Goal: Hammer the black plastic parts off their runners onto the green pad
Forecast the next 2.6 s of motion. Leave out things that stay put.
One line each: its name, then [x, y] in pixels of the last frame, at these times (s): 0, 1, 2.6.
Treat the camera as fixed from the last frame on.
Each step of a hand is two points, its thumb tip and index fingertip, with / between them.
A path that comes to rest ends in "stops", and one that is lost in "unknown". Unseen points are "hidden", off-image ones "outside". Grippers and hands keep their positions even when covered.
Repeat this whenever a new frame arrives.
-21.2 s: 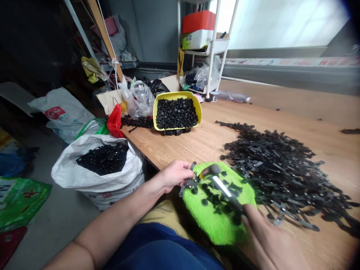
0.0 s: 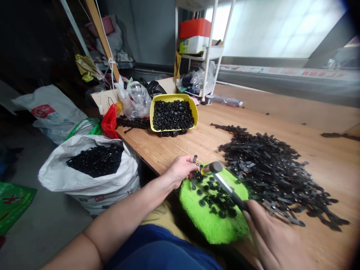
left hand: [199, 168]/[198, 166] [202, 167]/[197, 165] [201, 176]/[196, 169]

